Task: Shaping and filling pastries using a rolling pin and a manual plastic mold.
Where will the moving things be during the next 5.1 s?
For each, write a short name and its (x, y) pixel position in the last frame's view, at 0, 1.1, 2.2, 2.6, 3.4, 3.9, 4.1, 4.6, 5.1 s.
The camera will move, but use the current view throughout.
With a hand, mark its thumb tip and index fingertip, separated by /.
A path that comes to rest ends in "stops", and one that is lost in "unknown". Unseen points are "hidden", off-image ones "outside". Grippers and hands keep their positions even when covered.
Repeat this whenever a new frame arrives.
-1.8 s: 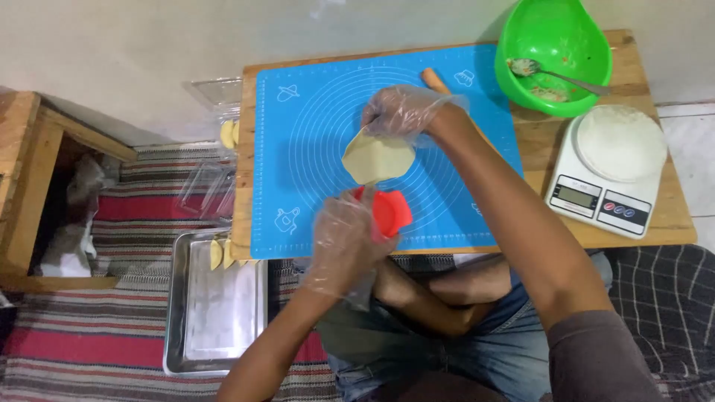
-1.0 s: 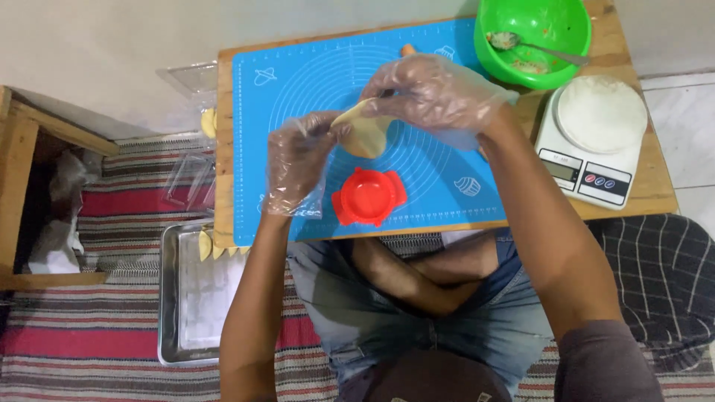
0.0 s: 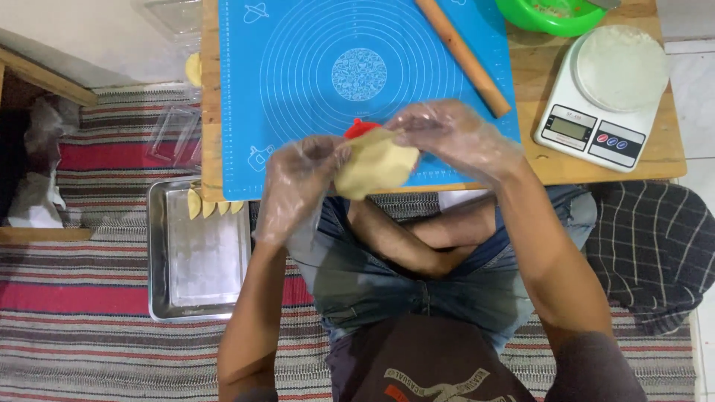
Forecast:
round pastry dough sheet: (375, 164) (364, 151) (365, 155) (395, 162) (449, 157) (466, 136) (460, 123) (457, 109) (461, 102)
red plastic pastry mold: (362, 131) (362, 131) (364, 150) (400, 159) (463, 156) (483, 131) (476, 119) (473, 104) (480, 94)
left hand: (351, 149)/(345, 151) (332, 122)/(333, 134) (338, 152)/(329, 152) (372, 150)/(361, 144) (442, 136)/(426, 139) (457, 141)/(430, 132) (451, 139)/(428, 130) (470, 145)/(431, 113) (466, 142)/(434, 103)
right hand: (397, 136)/(388, 134) (385, 115)/(379, 122) (395, 134)/(397, 129) (399, 133)/(405, 128) (464, 139)/(467, 135) (493, 140)/(496, 123) (482, 146)/(489, 121) (464, 141)/(486, 102) (492, 113)/(494, 100)

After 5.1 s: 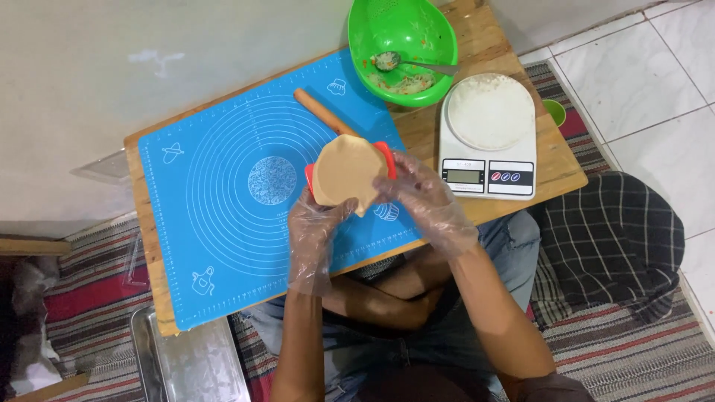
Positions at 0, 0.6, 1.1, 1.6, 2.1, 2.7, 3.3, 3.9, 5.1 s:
round pastry dough sheet: (349, 172) (327, 96) (308, 71) (331, 96) (332, 97) (308, 75) (337, 78) (339, 80) (324, 82)
red plastic pastry mold: (350, 171) (332, 96) (310, 72) (332, 96) (332, 97) (310, 75) (336, 78) (338, 84) (324, 82)
metal spoon: (412, 64) (412, 64) (401, 26) (406, 32) (397, 68) (410, 38) (356, 45) (372, 36) (402, 71)
left hand: (364, 205)/(333, 176) (326, 128)/(317, 106) (313, 93)/(295, 80) (326, 115)/(320, 103) (337, 113)/(315, 96) (319, 94)/(292, 84) (356, 92)/(327, 91) (355, 96)/(331, 94) (344, 90)/(314, 96)
right hand: (371, 178)/(379, 160) (442, 52)/(444, 43) (424, 23)/(424, 28) (441, 18)/(434, 18) (414, 66)/(419, 57) (447, 45)/(438, 42) (392, 86)/(378, 38) (416, 50)/(406, 40) (416, 58)/(432, 63)

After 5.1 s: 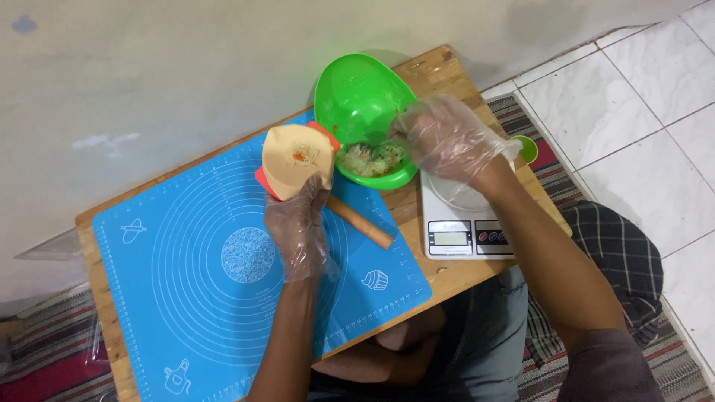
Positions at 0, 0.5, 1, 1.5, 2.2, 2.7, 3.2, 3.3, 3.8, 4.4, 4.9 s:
round pastry dough sheet: (298, 160) (295, 159) (295, 161) (289, 161) (301, 159) (312, 159) (312, 159) (311, 159) (310, 157) (292, 153) (348, 163)
red plastic pastry mold: (298, 160) (295, 159) (295, 161) (290, 161) (301, 159) (311, 162) (311, 161) (311, 161) (310, 160) (292, 154) (349, 164)
metal spoon: (380, 146) (382, 135) (376, 145) (378, 136) (386, 113) (346, 136) (342, 144) (342, 142) (340, 146) (391, 127) (386, 139)
left hand: (321, 170)/(288, 171) (317, 172)/(283, 171) (316, 171)/(284, 172) (310, 170)/(278, 170) (321, 170)/(289, 171) (334, 171)/(303, 169) (330, 176)/(305, 172) (330, 177)/(305, 173) (327, 177)/(302, 175) (316, 164)/(287, 163) (360, 192)/(333, 175)
right hand: (393, 133)/(410, 137) (410, 127)/(408, 136) (390, 129)/(402, 134) (400, 132)/(399, 132) (428, 118)/(416, 113) (378, 126)/(385, 145) (373, 141)/(369, 136) (379, 136)/(379, 137) (365, 137)/(383, 137) (410, 121)/(421, 132) (405, 164)/(415, 138)

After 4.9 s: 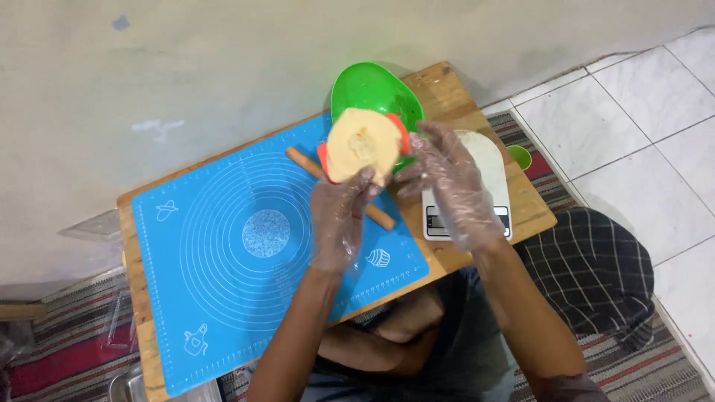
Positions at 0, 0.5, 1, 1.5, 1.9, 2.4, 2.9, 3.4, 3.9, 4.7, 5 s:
round pastry dough sheet: (363, 145) (376, 236) (361, 255) (359, 254) (356, 264) (347, 276) (325, 320) (316, 330) (317, 326) (315, 321) (319, 304)
red plastic pastry mold: (364, 146) (375, 235) (359, 251) (359, 250) (358, 260) (349, 274) (329, 317) (320, 326) (317, 319) (307, 313) (321, 299)
left hand: (373, 168)/(349, 157) (399, 263)/(357, 244) (385, 281)/(342, 259) (332, 280)/(335, 271) (338, 282)/(349, 271) (363, 294)/(348, 299) (276, 296)/(309, 284) (323, 302)/(311, 299) (312, 309)/(306, 290) (304, 303)/(297, 292) (279, 297)/(303, 280)
right hand: (412, 141)/(421, 126) (371, 247)/(402, 188) (359, 239)/(378, 203) (398, 243)/(398, 226) (376, 282)/(370, 264) (353, 318)/(355, 273) (346, 331)/(332, 305) (331, 336)/(316, 312) (320, 334)/(314, 312) (323, 332)/(319, 304) (338, 320)/(346, 288)

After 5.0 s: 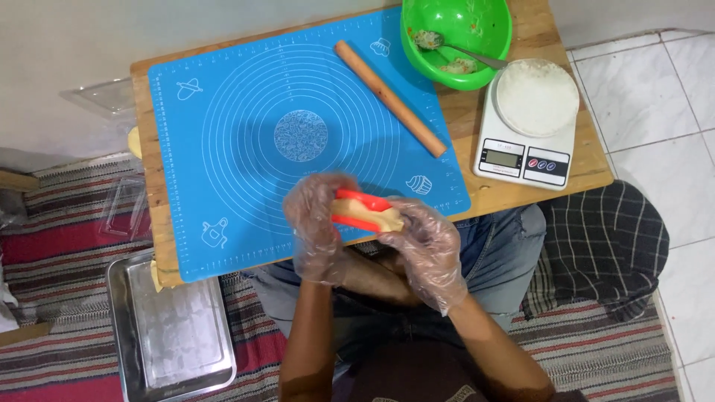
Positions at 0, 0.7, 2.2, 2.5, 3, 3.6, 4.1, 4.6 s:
round pastry dough sheet: (364, 213) (380, 216) hidden hidden hidden hidden hidden hidden
red plastic pastry mold: (363, 211) (380, 223) (376, 210) (371, 203) (306, 188) (297, 185) stops
dough trimming scrap: hidden hidden (414, 240) (427, 234) (436, 262) (592, 282) (564, 303) (544, 319)
black checkered cloth: (604, 242) (604, 242) (604, 242) (604, 242) (604, 242) (604, 242) (604, 242) (575, 230)
left hand: (331, 194)/(352, 185) (399, 239)/(371, 161) (381, 198)/(359, 157) (369, 184)/(350, 155) (327, 165)/(283, 147) (321, 170)/(289, 151) (558, 273)/(554, 274) (537, 280)/(534, 281)
right hand: (378, 235)/(391, 204) (381, 228)/(371, 204) (407, 238)/(411, 231) (416, 237)/(428, 224) (436, 263)/(429, 249) (571, 278)/(581, 271) (606, 298)/(603, 291) (538, 322)/(532, 308)

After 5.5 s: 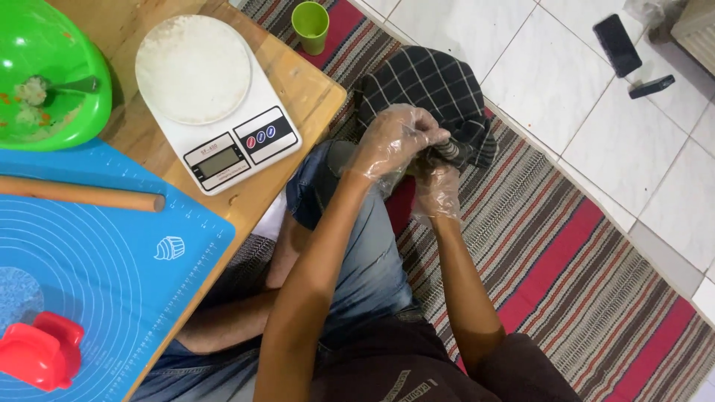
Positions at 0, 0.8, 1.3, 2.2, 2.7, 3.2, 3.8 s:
red plastic pastry mold: (41, 351) (41, 351) (41, 351) (63, 361) (82, 361) (78, 376) (79, 378)
black checkered cloth: (430, 103) (419, 123) stops
left hand: (443, 137)/(433, 134) (423, 247)/(404, 240) outside outside outside outside outside
right hand: (420, 153)/(418, 164) (462, 232)/(469, 232) (245, 262)/(230, 242) outside (83, 396)/(45, 359) outside/(13, 400) outside/(12, 399)

